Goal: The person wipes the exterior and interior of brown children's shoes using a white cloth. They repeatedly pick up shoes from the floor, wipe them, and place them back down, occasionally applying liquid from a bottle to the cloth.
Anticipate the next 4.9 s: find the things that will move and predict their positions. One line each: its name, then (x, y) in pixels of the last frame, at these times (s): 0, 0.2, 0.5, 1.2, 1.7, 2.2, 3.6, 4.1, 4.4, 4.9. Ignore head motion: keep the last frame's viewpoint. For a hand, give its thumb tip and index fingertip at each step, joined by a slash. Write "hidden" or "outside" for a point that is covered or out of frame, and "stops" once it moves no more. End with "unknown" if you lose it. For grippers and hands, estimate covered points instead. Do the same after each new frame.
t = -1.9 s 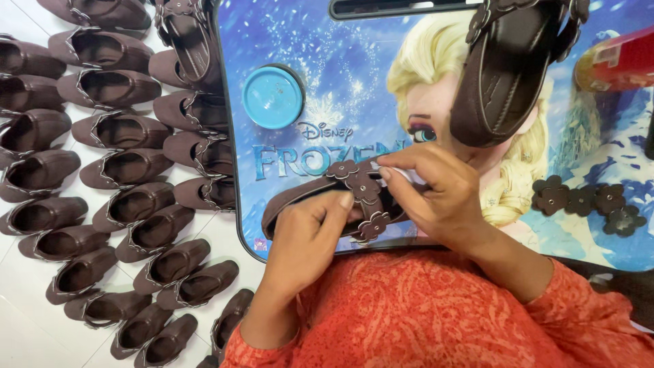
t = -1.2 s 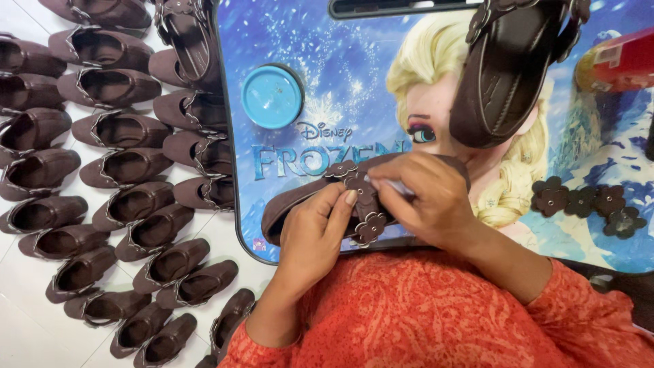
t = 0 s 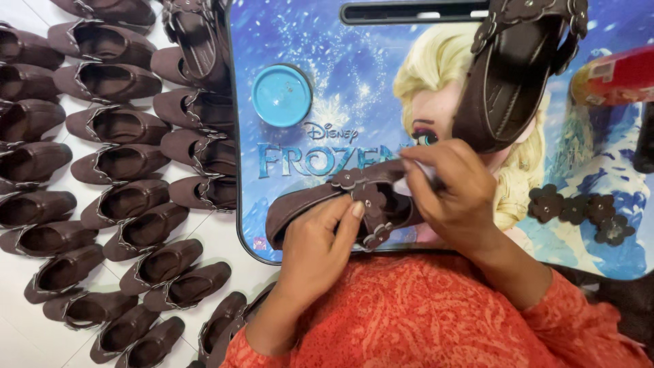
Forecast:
brown shoe with flower strap: (358, 204) (357, 201) (359, 199) (342, 174) (342, 176) (344, 181) (345, 219) (336, 174) (356, 187) (365, 192)
small white cloth: (421, 169) (423, 160) (418, 171) (375, 179) (381, 187) (407, 181) (454, 185) (439, 187) (425, 189) (438, 174)
left hand: (356, 206)/(350, 211) (315, 219)/(306, 202) (292, 214)/(270, 190) (266, 213)/(243, 175) (267, 214)/(243, 175) (283, 218)/(247, 192) (306, 232)/(233, 245) (259, 230)/(265, 195) (297, 215)/(322, 205) (311, 209)/(354, 208)
right hand: (407, 164)/(406, 154) (420, 156)/(423, 148) (429, 157)/(430, 149) (373, 180)/(373, 175) (383, 191)/(380, 184) (414, 182)/(415, 178) (466, 192)/(459, 181) (442, 182)/(437, 171) (427, 192)/(422, 181) (443, 174)/(443, 161)

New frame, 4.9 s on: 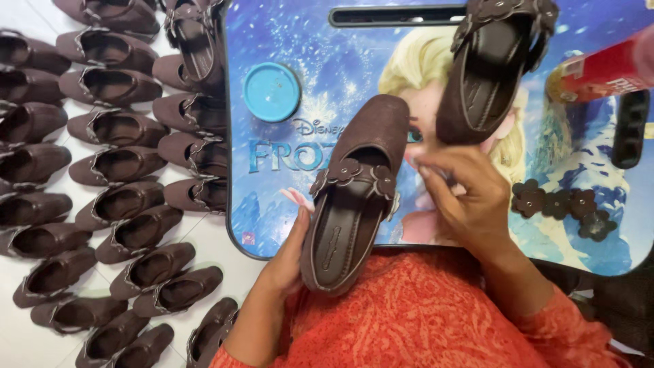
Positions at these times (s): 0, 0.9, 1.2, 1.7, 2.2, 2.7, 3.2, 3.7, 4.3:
brown shoe with flower strap: (355, 191) (340, 188) (354, 127) (393, 94) (398, 95) (399, 95) (386, 100) (357, 97) (342, 104)
small white cloth: (422, 169) (433, 170) (437, 170) (440, 182) (427, 190) (415, 196) (395, 204) (376, 200) (407, 136)
left hand: (301, 206)/(345, 207) (285, 195)/(333, 195) (309, 157)/(365, 144) (365, 121)/(391, 102) (395, 132)/(383, 104) (378, 138)/(375, 123) (356, 138)/(384, 122) (322, 136)/(368, 121) (313, 147)/(359, 135)
right hand: (427, 169)/(426, 155) (416, 168)/(412, 153) (441, 170)/(440, 152) (447, 177)/(440, 177) (441, 186)/(438, 174) (430, 204)/(426, 191) (408, 208)/(403, 196) (396, 197)/(390, 197) (421, 147)/(416, 133)

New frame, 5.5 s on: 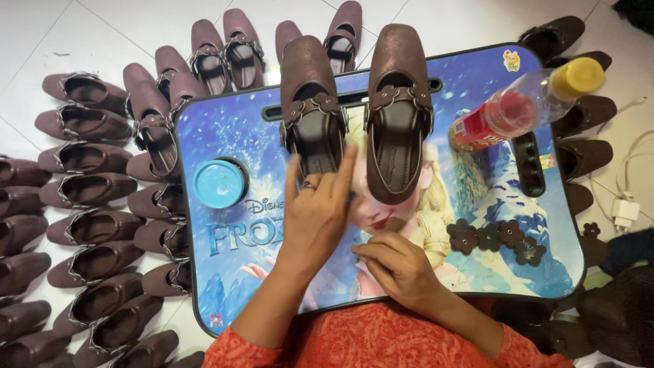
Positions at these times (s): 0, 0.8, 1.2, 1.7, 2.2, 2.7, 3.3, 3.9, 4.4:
brown shoe with flower strap: (313, 118) (338, 120) (343, 114) (331, 109) outside (124, 272) (166, 261) (153, 266) (153, 266)
brown shoe with flower strap: (398, 114) (402, 110) (408, 101) (378, 103) (65, 340) (129, 225) (160, 219) (154, 219) (154, 219)
small white cloth: (359, 256) hidden hidden hidden (393, 254) (395, 250) (402, 247) (414, 233) (405, 244)
left hand: (356, 193)/(353, 145) (421, 207)/(394, 164) (434, 205)/(400, 164) (435, 187)/(401, 144) (172, 351)/outside (188, 222)/(170, 244) (222, 210)/(194, 222) outside outside
right hand: (365, 260)/(358, 248) (373, 256)/(366, 244) (380, 247)/(376, 238) (387, 238)/(384, 231) (387, 233)/(384, 227) (390, 229)/(389, 223) (399, 227)/(394, 221) (408, 221)/(409, 215) (403, 227)/(400, 221)

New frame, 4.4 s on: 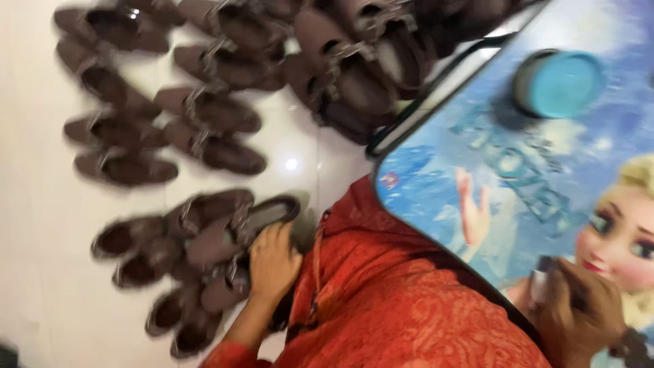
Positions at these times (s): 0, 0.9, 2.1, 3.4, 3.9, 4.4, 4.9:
brown shoe with flower strap: (240, 233) hidden (536, 200) (497, 221) (510, 231) (497, 226) (523, 254)
brown shoe with flower strap: (230, 284) hidden (546, 132) (629, 159) stops
small white cloth: (540, 283) hidden outside hidden hidden outside (651, 309)
right hand: (559, 273)/(563, 267) (532, 273)/(545, 262) outside outside outside outside (633, 311)/(647, 300)

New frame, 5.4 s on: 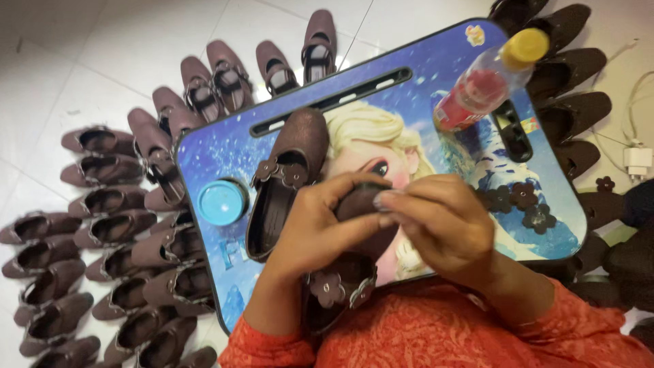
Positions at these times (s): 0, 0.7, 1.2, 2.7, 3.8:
brown shoe with flower strap: (350, 258) (367, 215) (373, 207) (393, 202) (394, 202)
small white cloth: (383, 200) (386, 214) (391, 228) (415, 225) (408, 233)
left hand: (382, 217)/(382, 185) (298, 140)/(337, 139) (307, 131)/(345, 126) (366, 136)/(361, 124) (397, 183)/(387, 194)
right hand: (397, 207)/(391, 193) (394, 221)/(387, 207) (406, 234)/(396, 223) (430, 230)/(421, 216) (421, 239)/(412, 225)

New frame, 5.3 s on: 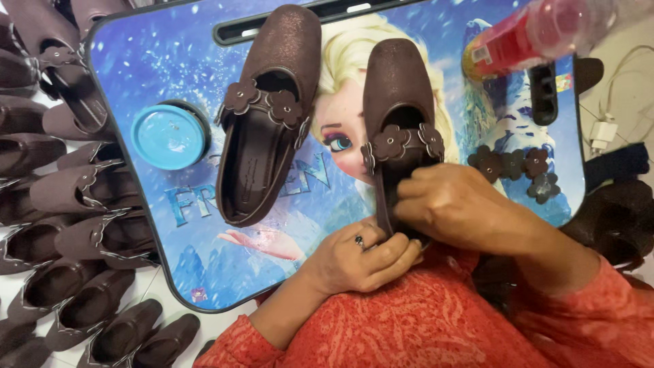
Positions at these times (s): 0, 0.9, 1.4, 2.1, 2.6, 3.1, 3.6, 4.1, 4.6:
brown shoe with flower strap: (401, 143) (395, 135) (391, 137) (372, 144) (374, 141) (373, 138) (406, 160) (413, 166) (417, 167)
small white cloth: hidden (413, 175) (446, 208) outside (629, 55) (600, 91) (610, 70) (626, 37) (455, 171)
plastic bottle with red label and yellow cap: (547, 31) (547, 31) (547, 31) (547, 31) (582, 13) (564, 60) (559, 1) (541, 5) (541, 5)
left hand: (409, 251)/(412, 244) (386, 251)/(343, 187) (355, 234)/(335, 170) (349, 222)/(309, 162) (354, 233)/(303, 161) (340, 217)/(309, 165) (391, 256)/(350, 193) (378, 240)/(345, 213) (380, 247)/(349, 218)
right hand: (411, 217)/(410, 212) (435, 197)/(424, 179) (460, 226)/(451, 217) outside outside (652, 58)/(625, 46) outside (649, 36)/outside (459, 165)/(464, 148)

